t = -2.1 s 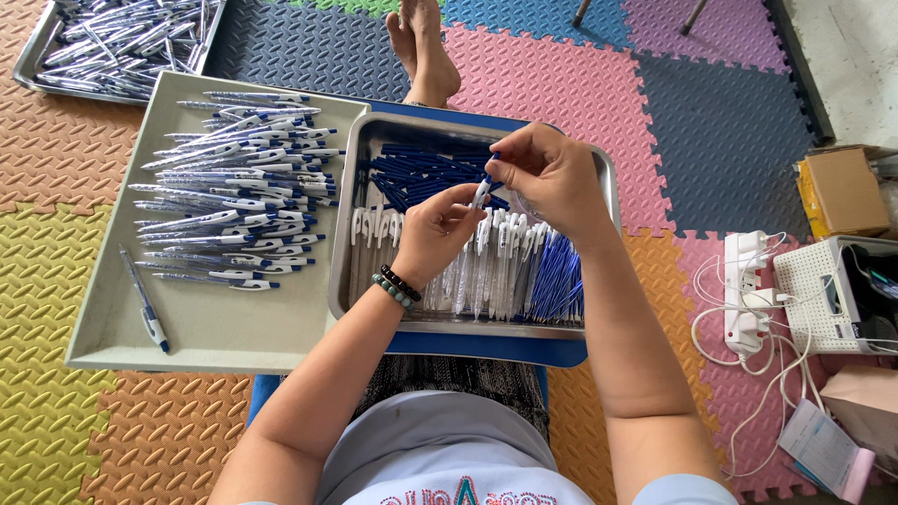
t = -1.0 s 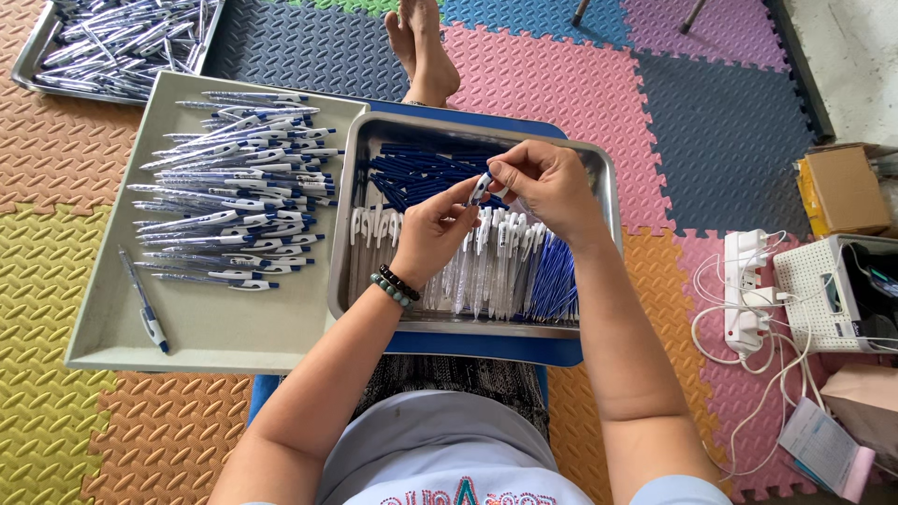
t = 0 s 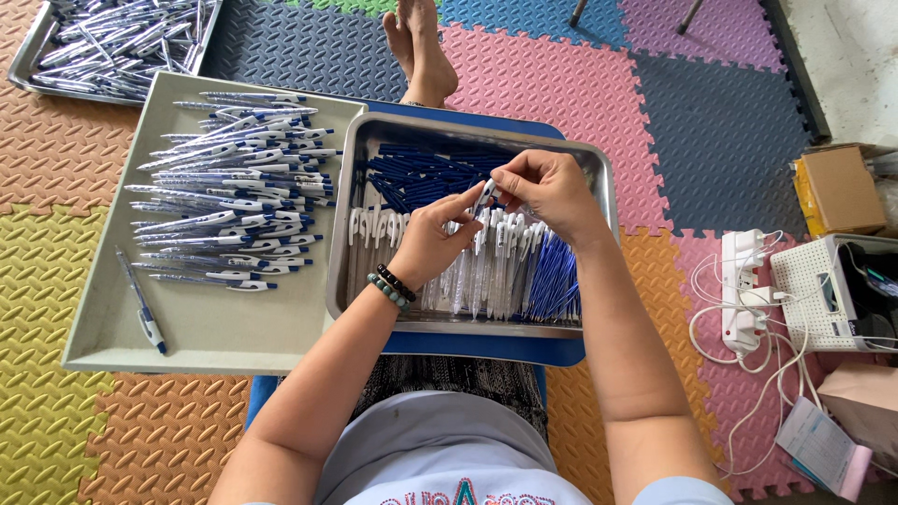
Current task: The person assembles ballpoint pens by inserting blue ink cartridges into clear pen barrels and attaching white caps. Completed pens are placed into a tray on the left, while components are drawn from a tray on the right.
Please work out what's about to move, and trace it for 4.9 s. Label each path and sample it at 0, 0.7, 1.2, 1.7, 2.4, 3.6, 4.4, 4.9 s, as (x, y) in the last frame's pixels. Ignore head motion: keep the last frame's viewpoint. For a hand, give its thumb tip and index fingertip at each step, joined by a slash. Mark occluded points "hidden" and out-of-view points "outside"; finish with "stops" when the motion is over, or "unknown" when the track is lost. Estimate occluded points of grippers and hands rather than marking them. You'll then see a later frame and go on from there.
clear pen with white clip: (481, 202) (484, 204) (486, 201) (482, 199) (477, 200) hidden (173, 226) (173, 226)
left hand: (474, 223)/(479, 183) (475, 228)/(482, 187) (481, 229)/(483, 185) (484, 213)/(485, 189) (480, 211)/(481, 192) (240, 174)/(253, 153) (480, 253)/(456, 231) (466, 252)/(461, 216)
right hand: (493, 174)/(497, 177) (496, 175)/(503, 181) (497, 170)/(502, 174) (496, 170)/(497, 166) (498, 176)/(490, 169) (568, 192)/(564, 178) (529, 203)/(528, 191) (540, 183)/(541, 179)

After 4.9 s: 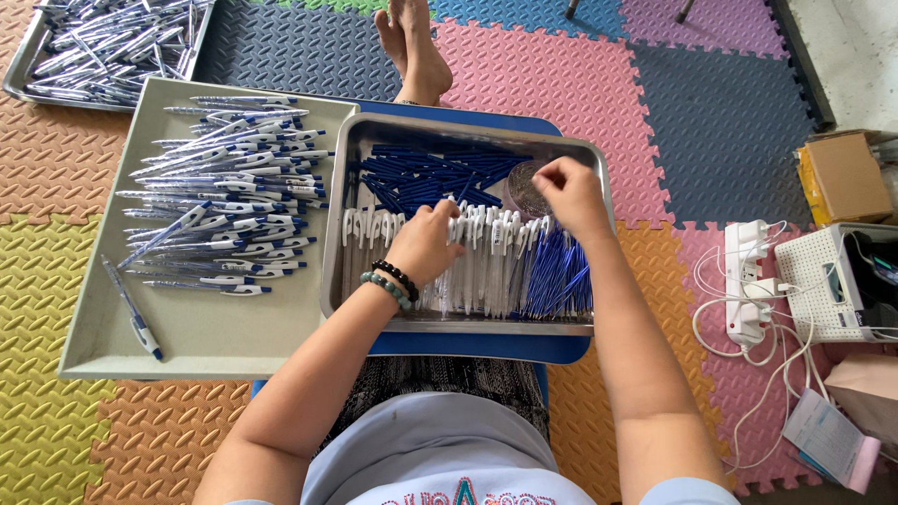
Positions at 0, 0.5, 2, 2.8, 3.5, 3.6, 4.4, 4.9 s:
clear pen with white clip: (450, 224) (472, 204) (466, 204) (483, 224) (478, 216) (477, 213) (444, 182) (461, 194)
thin blue ink cartridge: hidden hidden hidden (546, 176) (473, 224) (470, 224) hidden hidden
left hand: (463, 252)/(457, 217) (479, 215)/(475, 183) (474, 213)/(469, 176) (477, 219)/(492, 199) (473, 213)/(486, 194) (474, 211)/(485, 192) (439, 180)/(445, 156) (458, 194)/(465, 172)
right hand: (536, 181)/(537, 177) (509, 168)/(520, 161) (539, 241)/(546, 246) (608, 142)/(600, 151) (499, 185)/(498, 186) (498, 187)/(496, 184) (472, 196)/(475, 190) (496, 138)/(502, 120)

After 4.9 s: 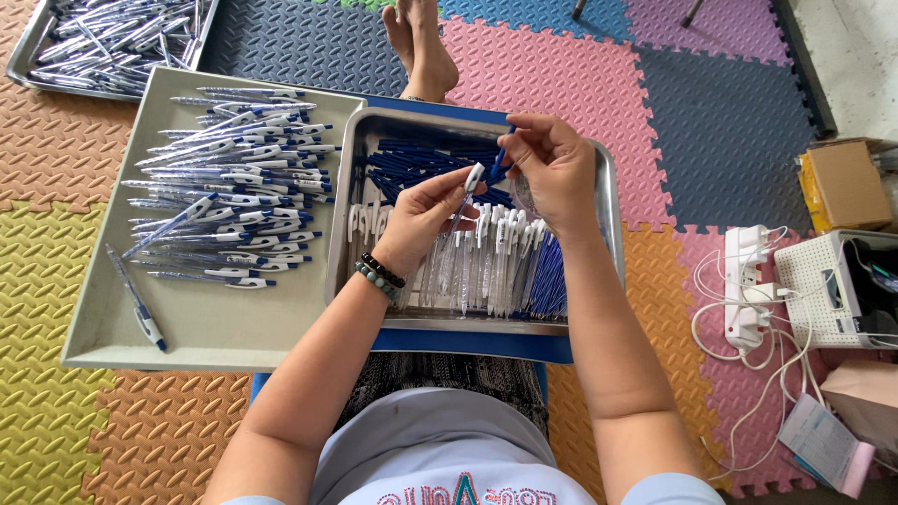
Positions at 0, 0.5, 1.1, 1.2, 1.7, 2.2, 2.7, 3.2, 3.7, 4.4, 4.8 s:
clear pen with white clip: (467, 191) (470, 195) (471, 198) (472, 197) (472, 197) (469, 193) (470, 196) (414, 160) (236, 156) hidden hidden
dark blue pen plunger: (501, 154) (497, 155) (496, 163) (495, 164) (493, 165) (483, 162) hidden hidden hidden hidden hidden
left hand: (464, 190)/(472, 169) (468, 194)/(477, 173) (471, 197)/(479, 174) (472, 198)/(480, 175) (473, 197)/(481, 172) (467, 192)/(475, 170) (468, 196)/(476, 175) (408, 173)/(414, 141) (245, 173)/(261, 158) (466, 218)/(448, 212) (462, 218)/(449, 206)
right hand: (505, 136)/(511, 117) (503, 135)/(514, 126) (500, 140)/(513, 137) (495, 143)/(513, 139) (493, 147)/(503, 139) (485, 154)/(487, 153) (480, 159)/(484, 159) (529, 157)/(532, 151) (554, 196)/(549, 185) (544, 202)/(542, 195) (542, 194)/(541, 187)

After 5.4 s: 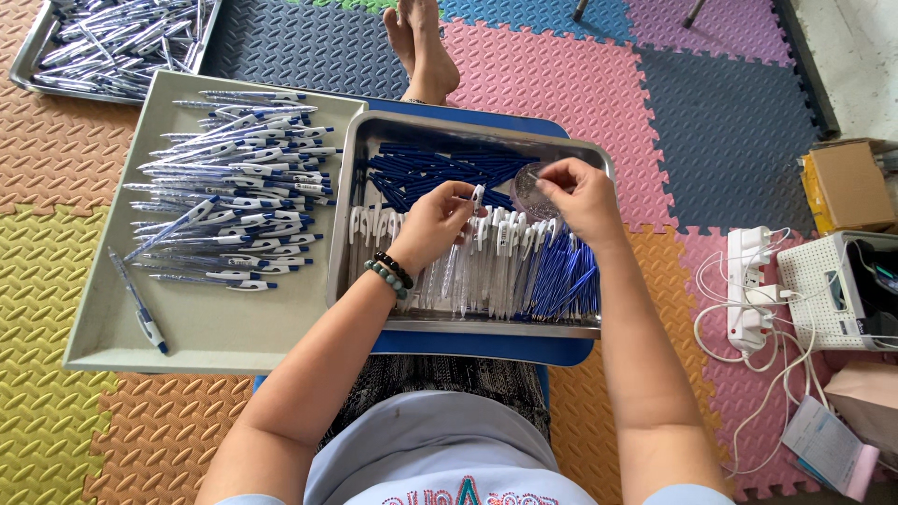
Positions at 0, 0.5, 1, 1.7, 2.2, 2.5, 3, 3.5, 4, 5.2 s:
clear pen with white clip: (474, 205) (478, 204) (482, 206) (480, 204) (483, 208) (486, 217) (490, 219) (451, 178) (446, 181) (467, 191)
thin blue ink cartridge: hidden hidden hidden hidden (577, 253) (545, 183) (515, 194) hidden hidden hidden
left hand: (471, 208)/(478, 192) (478, 204)/(484, 190) (481, 207)/(487, 194) (481, 209)/(487, 189) (484, 213)/(491, 192) (489, 221)/(496, 201) (493, 225)/(501, 202) (449, 180)/(451, 149) (442, 176)/(439, 136) (471, 202)/(463, 155)
right hand: (536, 187)/(538, 175) (506, 183)/(506, 183) (518, 189)/(512, 185) (578, 252)/(587, 260) (587, 218)/(590, 218) (589, 148)/(597, 153) (526, 169)/(530, 165) (517, 165)/(515, 158) (492, 197)/(492, 194) (476, 167)/(471, 168)

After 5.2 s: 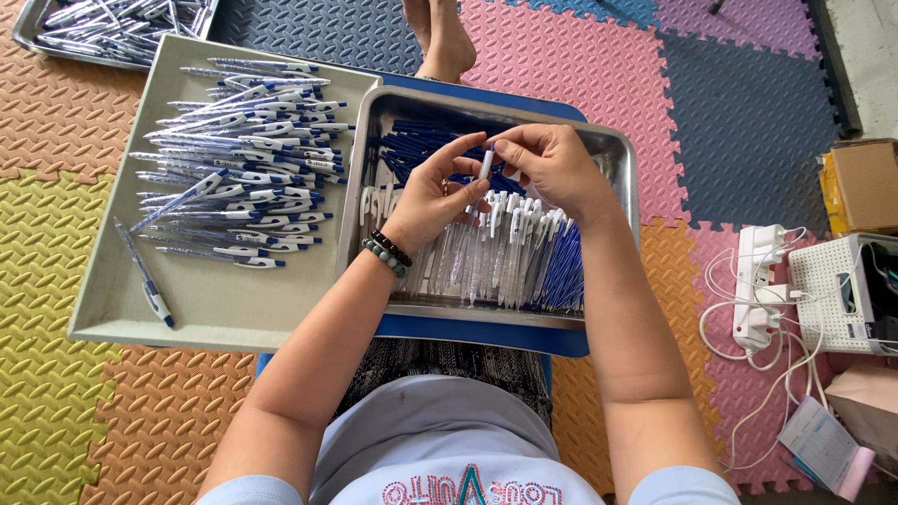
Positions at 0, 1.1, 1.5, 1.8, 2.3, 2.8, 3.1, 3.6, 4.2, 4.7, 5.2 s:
left hand: (487, 185)/(480, 135) (497, 205)/(490, 148) (491, 199)/(486, 150) (476, 172)/(475, 141) (480, 177)/(482, 151) (486, 188)/(493, 163) (489, 190)/(495, 161) (489, 187)/(494, 161) (489, 187)/(496, 163) (489, 191)/(495, 169) (480, 171)/(481, 142)
right hand: (494, 148)/(488, 150) (495, 165)/(503, 158) (504, 153)/(505, 143) (510, 183)/(509, 177) (513, 152)/(513, 148) (512, 163)/(512, 151) (515, 140)/(514, 131) (509, 142)/(507, 130) (502, 151)/(503, 150) (495, 157)/(500, 157) (580, 136)/(584, 129)

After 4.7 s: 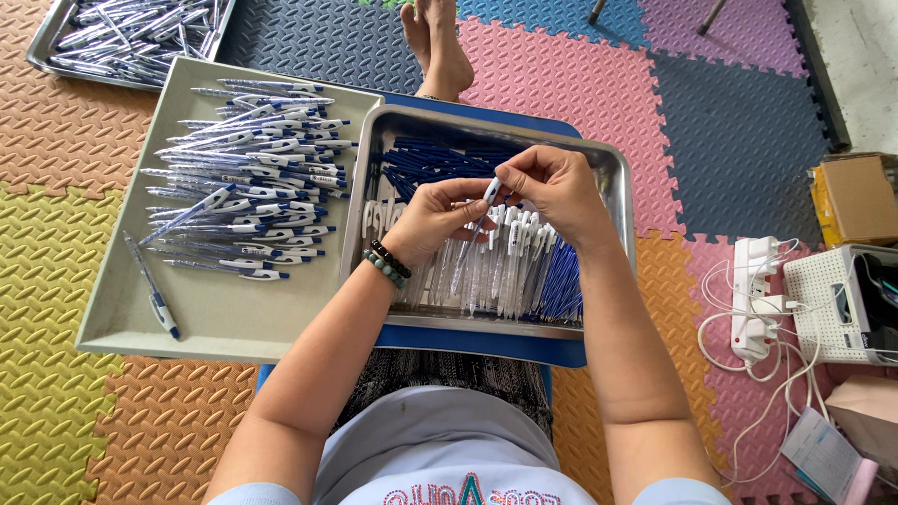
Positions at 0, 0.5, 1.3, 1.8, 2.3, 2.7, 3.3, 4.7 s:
clear pen with white clip: (484, 203) (476, 180) (260, 149) hidden hidden hidden hidden hidden
clear pen barrel with white clip: hidden hidden hidden hidden (560, 238) (501, 191) (494, 196) (508, 203)
left hand: (488, 204)/(494, 183) (480, 184)/(480, 158) (257, 171)/(276, 150) (503, 244)/(505, 234) (538, 244)/(544, 217) (509, 209)/(505, 183) (498, 209)/(496, 190) (506, 219)/(509, 197)
right hand: (494, 171)/(499, 172) (575, 151)/(579, 145) (592, 229)/(588, 232) (581, 241)/(582, 240) (570, 196)/(577, 186) (556, 188)/(553, 182) (561, 182)/(560, 164) (555, 262)/(556, 256)

